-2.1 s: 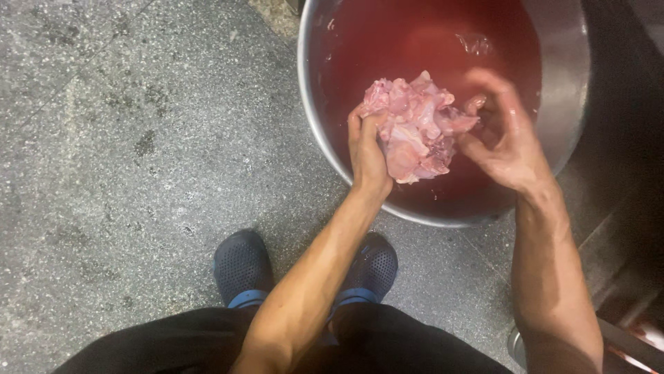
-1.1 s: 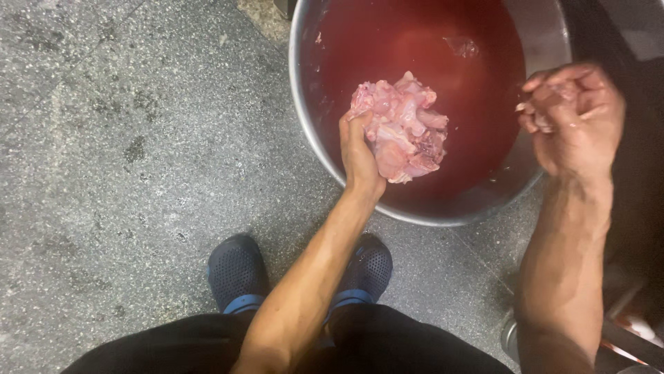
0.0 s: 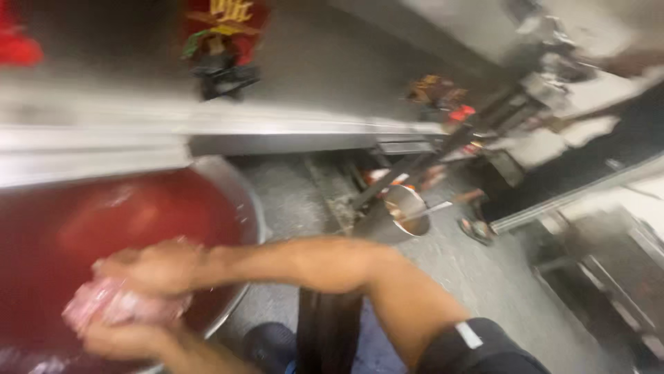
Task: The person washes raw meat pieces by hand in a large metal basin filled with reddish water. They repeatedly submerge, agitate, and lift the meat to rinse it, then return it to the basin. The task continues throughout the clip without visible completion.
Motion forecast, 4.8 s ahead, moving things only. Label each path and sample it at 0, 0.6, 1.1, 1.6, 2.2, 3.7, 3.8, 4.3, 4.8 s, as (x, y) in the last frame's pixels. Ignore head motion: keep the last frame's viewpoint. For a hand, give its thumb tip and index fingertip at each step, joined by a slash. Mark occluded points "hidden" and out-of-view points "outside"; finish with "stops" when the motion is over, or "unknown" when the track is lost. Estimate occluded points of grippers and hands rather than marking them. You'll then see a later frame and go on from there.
clump of raw meat pieces: (122, 305) (134, 288) (134, 287) (127, 291) (119, 297) (135, 286) (133, 289) (131, 290) (128, 292)
small raw meat piece: hidden hidden hidden hidden hidden (189, 247) (189, 247) (188, 267) hidden
left hand: (104, 297)/(108, 287) (114, 276)/(110, 275) (92, 298)/(112, 269) (93, 289)/(89, 287) (88, 283)/(87, 297) (112, 274)/(107, 294) (111, 273)/(106, 293) unknown
right hand: (112, 270)/(105, 265) (106, 253)/(112, 264) (123, 278)/(100, 271) (103, 274)/(79, 271) (109, 274)/(76, 269) (152, 207)/(139, 202) (160, 213)/(152, 209) (167, 260)/(156, 260) (98, 290)/(84, 265)

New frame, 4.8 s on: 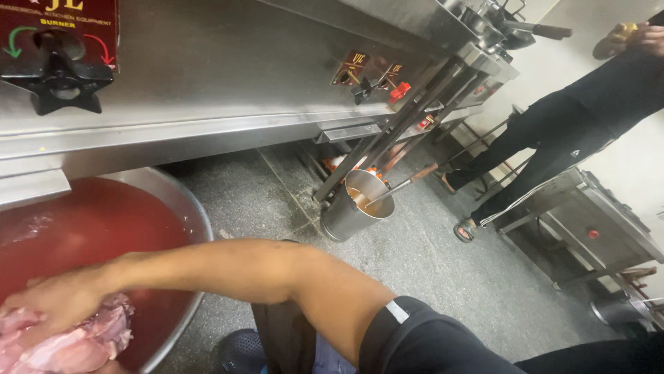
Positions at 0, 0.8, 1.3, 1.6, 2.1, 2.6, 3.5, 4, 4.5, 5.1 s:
clump of raw meat pieces: (64, 339) (63, 331) (60, 338) (66, 332) (73, 327) (75, 334) (81, 332) (91, 324) (68, 358) (110, 344)
right hand: (22, 345)/(2, 319) (20, 343)/(4, 326) (15, 348)/(10, 337) (17, 344)/(11, 332) (22, 328)/(17, 312) (53, 343)/(42, 317) (50, 343)/(42, 317) (61, 338)/(49, 311) (35, 372)/(20, 371) (117, 320)/(92, 311)

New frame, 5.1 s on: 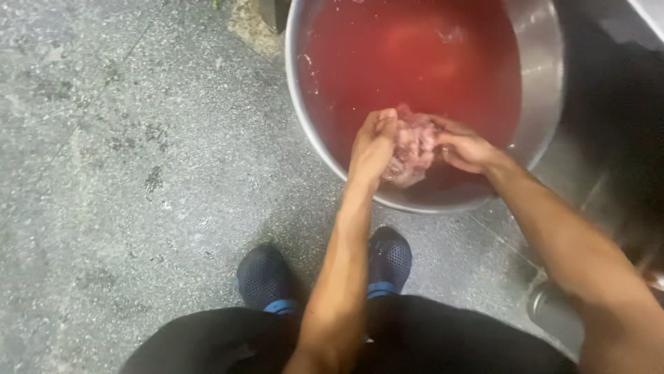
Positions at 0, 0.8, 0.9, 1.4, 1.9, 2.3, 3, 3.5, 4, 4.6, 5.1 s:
clump of raw meat pieces: (410, 145) (400, 139) (401, 142) (404, 139) (403, 130) (403, 124) (405, 120) (405, 113) (399, 105) (393, 114) (393, 118)
left hand: (392, 111)/(394, 112) (392, 128)/(391, 111) (391, 129)/(394, 109) (395, 122)/(398, 105) (390, 110)/(391, 96) (391, 103)/(390, 91) (390, 95)/(393, 83) (390, 88)/(389, 78) (383, 85)/(380, 70) (389, 95)/(381, 77) (385, 88)/(380, 72)
right hand: (427, 139)/(412, 117) (422, 161)/(407, 134) (422, 153)/(409, 134) (424, 152)/(421, 133) (434, 137)/(435, 123) (432, 137)/(426, 121) (438, 132)/(437, 122) (450, 115)/(451, 107) (449, 133)/(453, 123) (393, 128)/(403, 96) (401, 136)/(403, 95)

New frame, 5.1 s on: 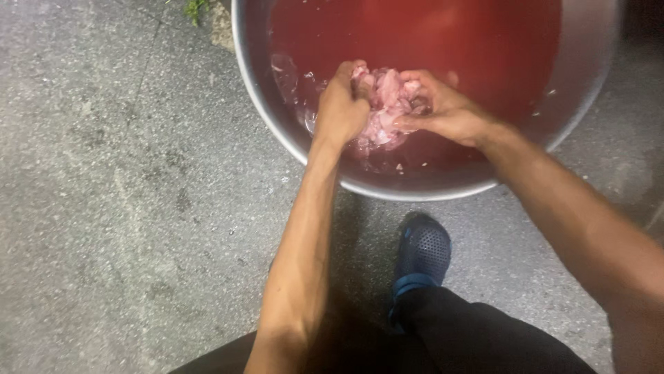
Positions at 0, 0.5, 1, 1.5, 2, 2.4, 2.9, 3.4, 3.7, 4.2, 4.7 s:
clump of raw meat pieces: (386, 104) (386, 104) (387, 108) (390, 108) (395, 109) (393, 107) (404, 110) (401, 111) (396, 108) (388, 121) (388, 128)
left hand: (367, 74)/(361, 55) (367, 89)/(368, 75) (371, 78)/(376, 81) (384, 104)/(377, 92) (373, 116)/(380, 99) (345, 80)/(345, 67) (401, 115)/(386, 84) (386, 125)/(385, 91) (384, 124)/(382, 86) (383, 137)/(382, 86) (380, 138)/(380, 91)
right hand: (397, 125)/(399, 73) (392, 129)/(396, 67) (394, 114)/(395, 71) (392, 119)/(393, 72) (399, 114)/(400, 70) (408, 111)/(407, 68) (419, 90)/(412, 62) (412, 87)/(416, 70) (390, 115)/(391, 68) (388, 115)/(385, 81) (388, 117)/(383, 86)

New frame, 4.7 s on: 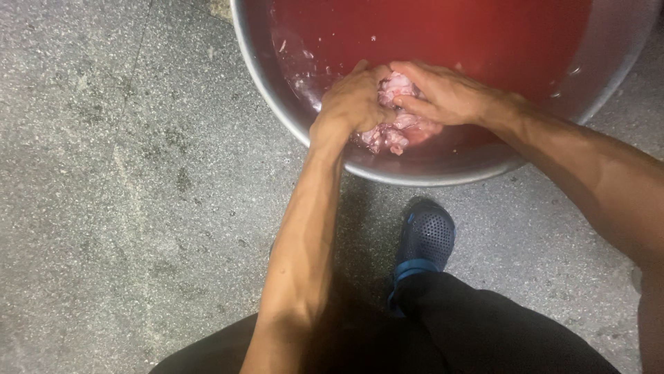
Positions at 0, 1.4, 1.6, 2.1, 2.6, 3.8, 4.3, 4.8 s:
clump of raw meat pieces: (398, 112) (409, 115) (412, 108) (398, 92) (400, 114) (401, 115) (402, 113) (445, 149)
left hand: (391, 122)/(392, 72) (390, 129)/(396, 85) (398, 117)/(394, 70) (378, 59)/(365, 38) (391, 98)/(399, 53) (391, 98)/(386, 75) (386, 100)/(384, 80) (395, 91)/(392, 83)
right hand: (399, 101)/(395, 67) (454, 49)/(444, 31) (437, 67)/(437, 37) (404, 114)/(405, 58) (412, 95)/(403, 66) (406, 97)/(398, 68) (420, 97)/(406, 69) (376, 93)/(361, 71)

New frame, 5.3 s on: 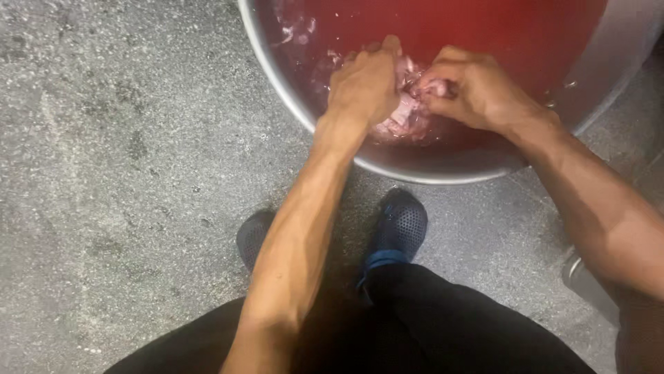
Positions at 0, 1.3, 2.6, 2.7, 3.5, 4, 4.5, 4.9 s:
left hand: (387, 84)/(390, 54) (375, 84)/(385, 52) (385, 83)/(401, 56) (384, 84)/(400, 57) (372, 81)/(398, 54) (391, 35)/(381, 33) (406, 100)/(407, 75) (411, 122)/(414, 74)
right hand: (424, 107)/(422, 94) (426, 123)/(429, 128) (402, 97)/(398, 74) (403, 97)/(397, 72) (414, 102)/(405, 70) (409, 100)/(404, 72) (425, 73)/(408, 51) (428, 74)/(411, 53)

